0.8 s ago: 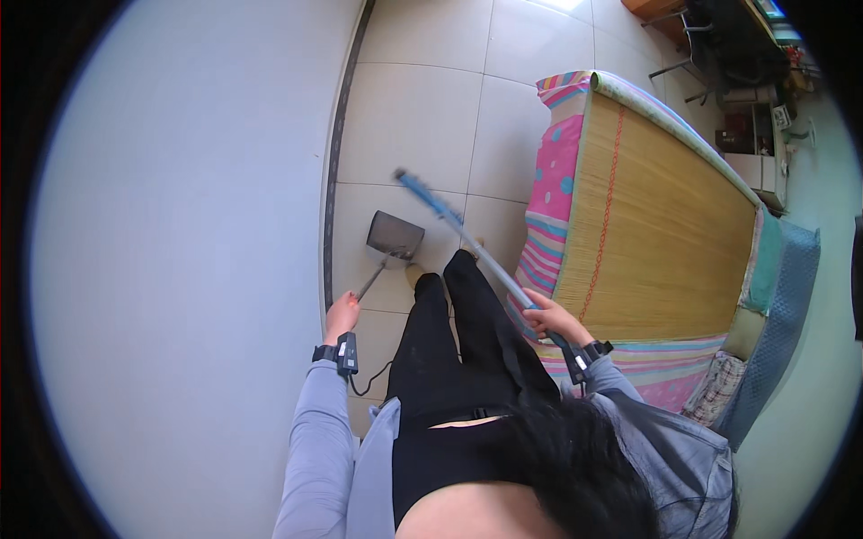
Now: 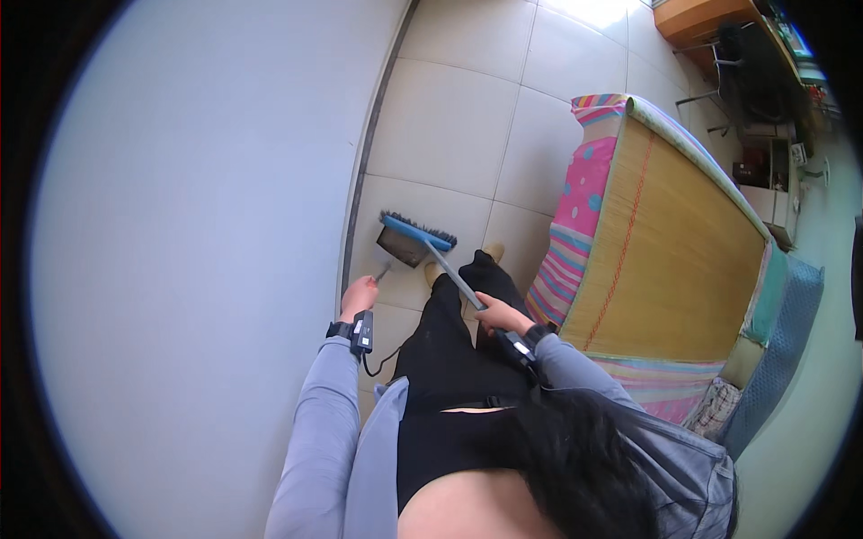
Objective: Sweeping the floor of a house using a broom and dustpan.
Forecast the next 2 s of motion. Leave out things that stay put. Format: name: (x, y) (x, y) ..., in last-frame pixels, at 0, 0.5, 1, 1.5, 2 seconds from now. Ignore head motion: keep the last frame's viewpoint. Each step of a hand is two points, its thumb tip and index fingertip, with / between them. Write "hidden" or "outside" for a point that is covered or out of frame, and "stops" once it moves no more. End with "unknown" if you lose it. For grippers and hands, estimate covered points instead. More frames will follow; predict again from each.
blue broom: (423, 239) (544, 103) (491, 115) (595, 29) (542, 33)
gray long-handled dustpan: (402, 247) (433, 158) (459, 134) (489, 56) (502, 33)
left hand: (372, 284)/(373, 284) (394, 201)/(393, 199) (414, 157)/(413, 161) (438, 77)/(438, 78) (464, 43)/(463, 47)
right hand: (477, 315)/(479, 290) (566, 198)/(572, 181) (543, 194)/(539, 177) (607, 92)/(610, 87) (560, 99)/(562, 91)

